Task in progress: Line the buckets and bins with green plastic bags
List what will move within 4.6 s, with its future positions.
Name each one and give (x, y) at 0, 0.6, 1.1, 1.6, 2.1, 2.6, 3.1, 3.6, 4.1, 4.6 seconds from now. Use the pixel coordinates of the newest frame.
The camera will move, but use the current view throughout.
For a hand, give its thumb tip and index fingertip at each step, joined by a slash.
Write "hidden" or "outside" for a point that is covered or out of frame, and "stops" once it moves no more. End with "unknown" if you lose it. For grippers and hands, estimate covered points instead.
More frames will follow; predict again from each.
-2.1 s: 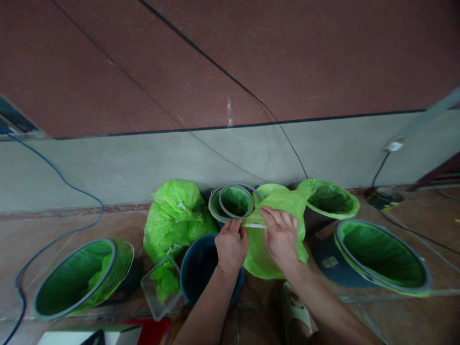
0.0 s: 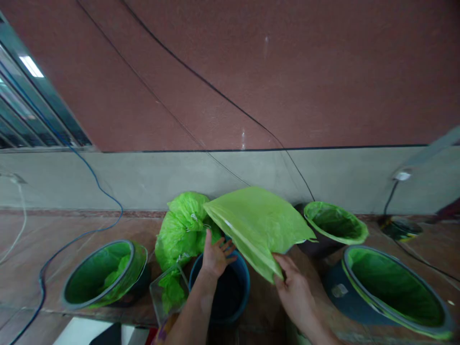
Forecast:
green plastic bag: (259, 226) (300, 287) (251, 322) (222, 318) (251, 338) (254, 332) (246, 322) (257, 340) outside outside
left hand: (208, 231)/(226, 236) (252, 263)/(256, 261) (224, 289)/(222, 274) (169, 344)/(173, 318) (170, 329)/(173, 308) (165, 316)/(167, 294) (143, 308)/(151, 259) (161, 301)/(148, 251) outside/(171, 282) (161, 330)/(160, 281)
right hand: (280, 277)/(269, 255) outside/(243, 324) unknown

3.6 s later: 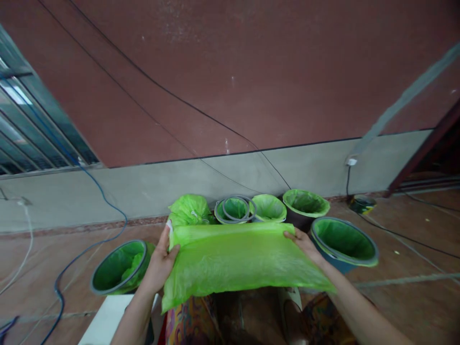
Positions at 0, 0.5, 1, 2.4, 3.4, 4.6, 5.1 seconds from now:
green plastic bag: (241, 261) (242, 263) (241, 269) (239, 258) (227, 253) (223, 260) (230, 259)
dark blue bucket: (215, 235) (215, 235) (215, 235) (215, 235) (215, 235) (219, 252) (238, 254)
left hand: (183, 244)/(169, 223) (185, 267)/(186, 239) (185, 262)/(179, 243) (180, 249)/(182, 243) (179, 245)/(179, 243) (220, 253)/(218, 255) (226, 248)/(225, 252)

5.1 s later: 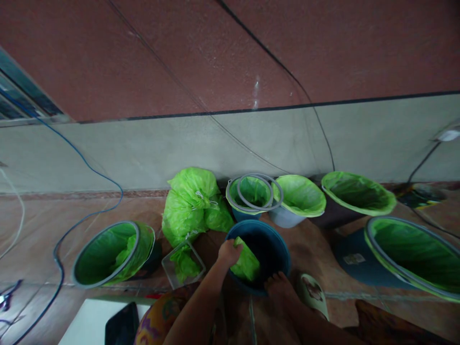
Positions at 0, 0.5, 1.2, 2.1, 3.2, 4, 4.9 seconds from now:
green plastic bag: (246, 261) (259, 252) (272, 268) (273, 262) (279, 274) (278, 269) (275, 266)
dark blue bucket: (259, 257) (278, 255) stops
left hand: (241, 246)/(238, 249) (257, 242)/(262, 247) (260, 235)/(267, 236) (251, 224)/(257, 222) (243, 228)/(246, 225) (245, 225)/(247, 227) (249, 225)/(247, 227)
right hand: (270, 292)/(266, 294) (263, 248)/(262, 249) (267, 245)/(266, 245) (273, 237)/(271, 233) (281, 244)/(276, 231) (284, 238)/(279, 225) unknown

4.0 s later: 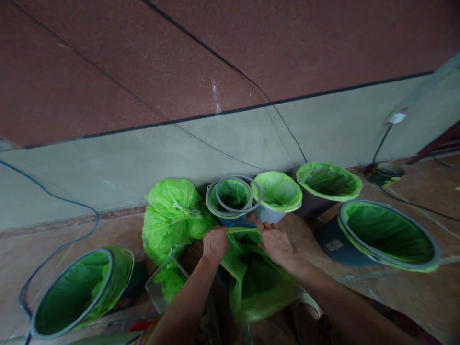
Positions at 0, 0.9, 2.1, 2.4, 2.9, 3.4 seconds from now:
green plastic bag: (257, 276) (254, 274) (255, 275) (257, 275) (261, 273) (258, 258)
left hand: (222, 235)/(225, 236) (226, 234)/(226, 236) (225, 234)/(225, 238) (226, 231)/(225, 234) (228, 235)/(230, 236) (211, 230)/(212, 233)

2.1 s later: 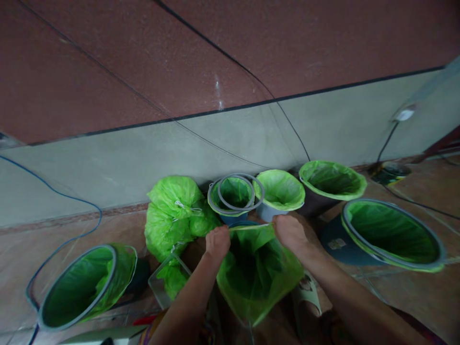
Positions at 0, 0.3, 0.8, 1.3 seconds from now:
green plastic bag: (257, 272) (259, 273) (263, 271) (260, 256)
left hand: (228, 231)/(227, 235) (228, 229)/(227, 232) (231, 233)/(232, 234) (213, 227)/(214, 231)
right hand: (280, 223)/(277, 227) (276, 228)/(272, 221) (266, 225)/(262, 228) unknown

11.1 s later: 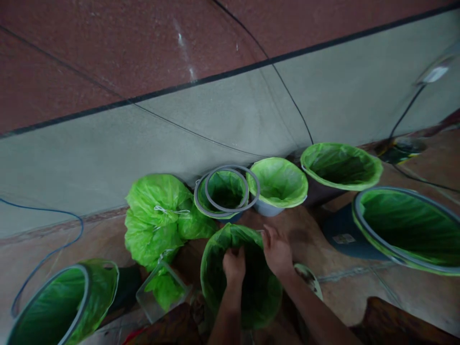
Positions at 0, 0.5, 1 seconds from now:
right hand: (264, 234)/(265, 227) (243, 232)/(241, 227) (241, 226)/(236, 225)

